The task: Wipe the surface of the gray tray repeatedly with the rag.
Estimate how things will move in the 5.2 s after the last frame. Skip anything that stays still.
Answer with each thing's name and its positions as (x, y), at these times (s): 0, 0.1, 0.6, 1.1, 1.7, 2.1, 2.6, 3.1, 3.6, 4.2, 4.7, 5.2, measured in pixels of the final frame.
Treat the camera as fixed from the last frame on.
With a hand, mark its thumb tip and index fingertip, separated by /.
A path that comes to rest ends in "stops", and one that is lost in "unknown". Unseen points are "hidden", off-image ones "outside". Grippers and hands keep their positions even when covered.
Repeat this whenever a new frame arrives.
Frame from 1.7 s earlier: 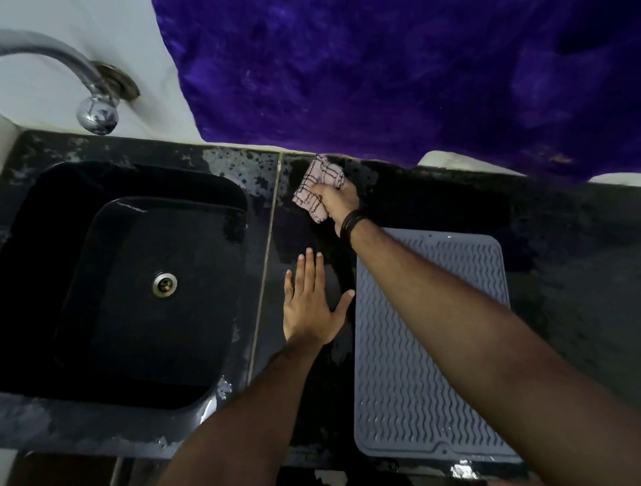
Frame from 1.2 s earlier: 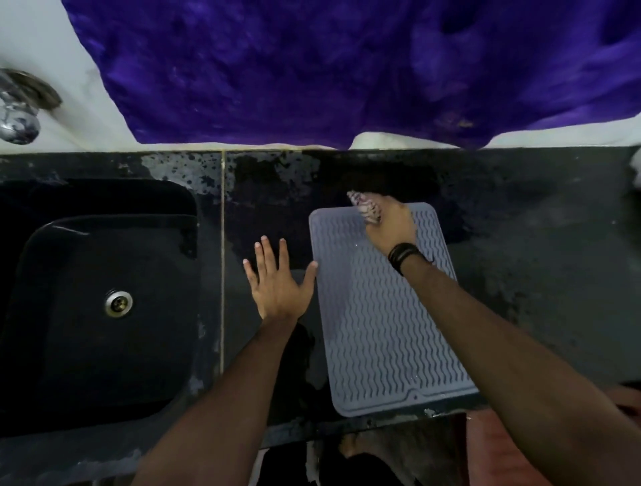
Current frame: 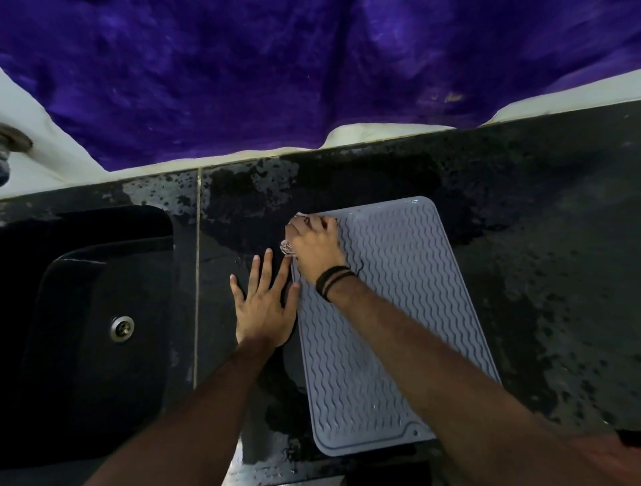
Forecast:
pink checkered rag: (296, 236) (316, 233) (311, 230) (396, 213) (348, 223) (374, 203) (407, 216) (327, 229) (415, 200) (413, 216) (310, 232) (431, 204)
right hand: (299, 247)/(293, 228) (323, 242)/(313, 226) (315, 243)/(311, 219) (405, 224)/(397, 202) (355, 230)/(345, 208) (382, 216)/(374, 196) (421, 223)/(403, 202) (343, 234)/(325, 209) (422, 208)/(418, 189) (427, 224)/(414, 200) (321, 237)/(307, 214) (440, 209)/(434, 190)

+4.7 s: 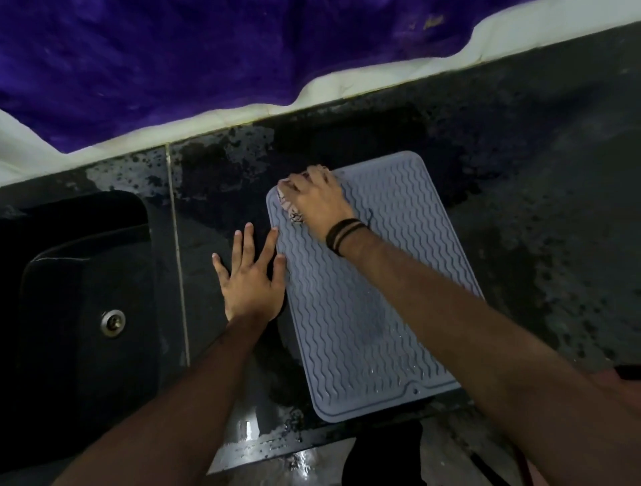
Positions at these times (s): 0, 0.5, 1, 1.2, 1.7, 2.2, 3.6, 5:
pink checkered rag: (292, 199) (418, 155) (338, 191) (405, 177) (277, 210) (429, 162) (399, 176) (276, 213)
right hand: (304, 204)/(287, 181) (429, 160)/(420, 140) (355, 196)/(336, 175) (416, 182)/(403, 157) (290, 210)/(272, 191) (433, 164)/(430, 144) (415, 184)/(399, 160) (287, 216)/(269, 198)

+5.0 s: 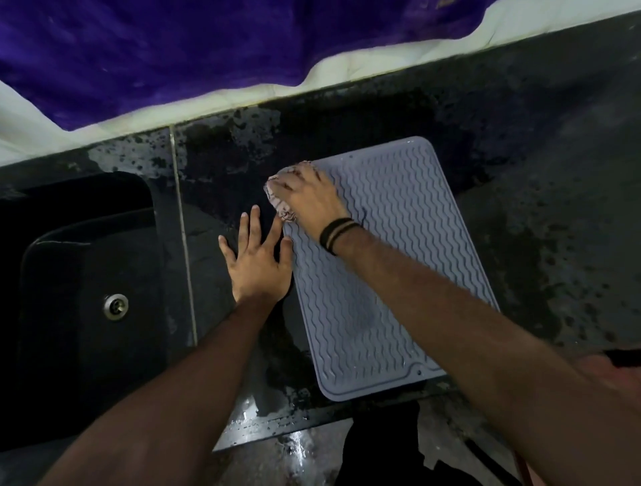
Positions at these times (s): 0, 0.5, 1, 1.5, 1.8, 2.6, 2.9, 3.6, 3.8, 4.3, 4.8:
pink checkered rag: (283, 195) (420, 147) (339, 176) (331, 157) (305, 181) (321, 180) (420, 155) (410, 160) (423, 145) (298, 210) (288, 184)
right hand: (294, 198)/(276, 180) (431, 156)/(426, 133) (353, 176)/(335, 156) (343, 160)/(330, 139) (320, 178)/(301, 162) (333, 178)/(315, 162) (437, 153)/(425, 137) (427, 156)/(408, 140) (436, 145)/(429, 130) (308, 215)/(297, 194) (302, 179)/(287, 165)

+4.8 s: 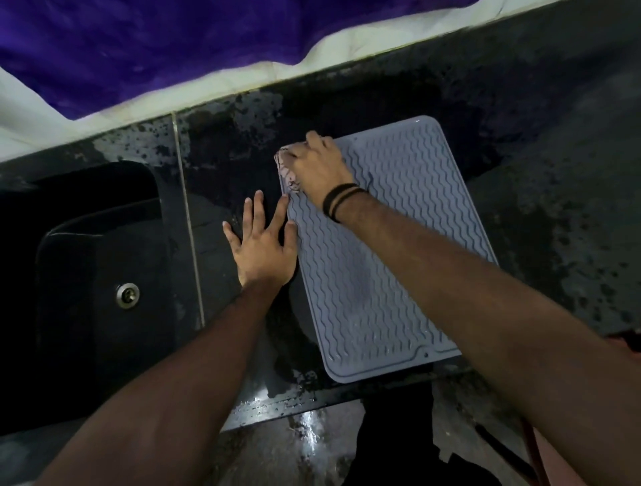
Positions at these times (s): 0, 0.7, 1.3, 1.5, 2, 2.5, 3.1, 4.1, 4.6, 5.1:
pink checkered rag: (290, 168) (300, 165) (289, 157) (289, 167) (318, 248) (312, 231) (302, 238) (319, 277) (354, 375) (340, 353)
right hand: (304, 162)/(290, 149) (315, 170)/(304, 147) (311, 173)/(294, 145) (303, 175)/(293, 156) (332, 257)/(316, 230) (325, 246)/(312, 215) (318, 249)/(302, 214) (335, 295)/(318, 260) (376, 378)/(347, 349) (363, 371)/(339, 337)

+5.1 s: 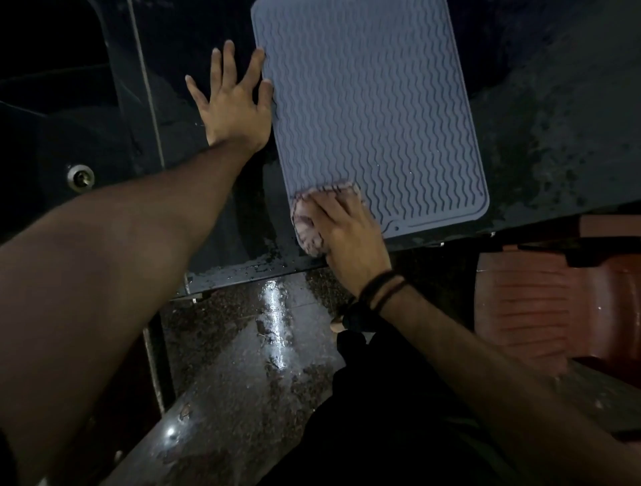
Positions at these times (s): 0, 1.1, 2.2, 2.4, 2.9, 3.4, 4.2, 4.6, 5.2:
pink checkered rag: (314, 218) (354, 191) (313, 199) (330, 243) (378, 158) (388, 171) (391, 153) (416, 209) (426, 155)
left hand: (263, 82)/(254, 52) (264, 82)/(254, 49) (265, 80)/(254, 49) (264, 80)/(253, 50) (274, 81)/(255, 51) (278, 82)/(256, 52) stops
right hand: (335, 234)/(313, 205) (370, 200)/(353, 174) (329, 212)/(308, 183) (352, 258)/(325, 230) (393, 178)/(380, 139) (406, 184)/(391, 155) (408, 171)/(396, 135) (435, 228)/(417, 192) (435, 181)/(430, 139)

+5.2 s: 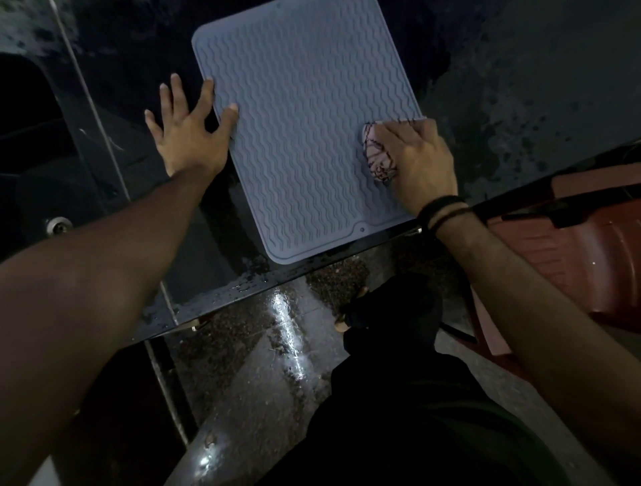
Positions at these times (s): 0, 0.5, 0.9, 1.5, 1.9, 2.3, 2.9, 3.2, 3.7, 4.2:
pink checkered rag: (383, 150) (401, 146) (412, 194) (320, 226) (401, 184) (322, 189) (388, 146) (426, 207) (263, 162) (236, 119)
left hand: (231, 107)/(205, 83) (231, 106)/(205, 84) (230, 106)/(204, 82) (232, 108)/(204, 81) (232, 107)/(205, 81) (232, 107)/(204, 82) (231, 107)/(204, 82) (230, 107)/(203, 81) (230, 108)/(203, 82) (214, 105)/(200, 81)
right hand: (396, 174)/(383, 134) (419, 155)/(403, 130) (431, 212)/(416, 173) (339, 235)/(316, 211) (417, 194)/(404, 170) (341, 195)/(317, 173) (403, 168)/(391, 132) (443, 226)/(428, 190) (267, 187)/(251, 149) (255, 121)/(239, 98)

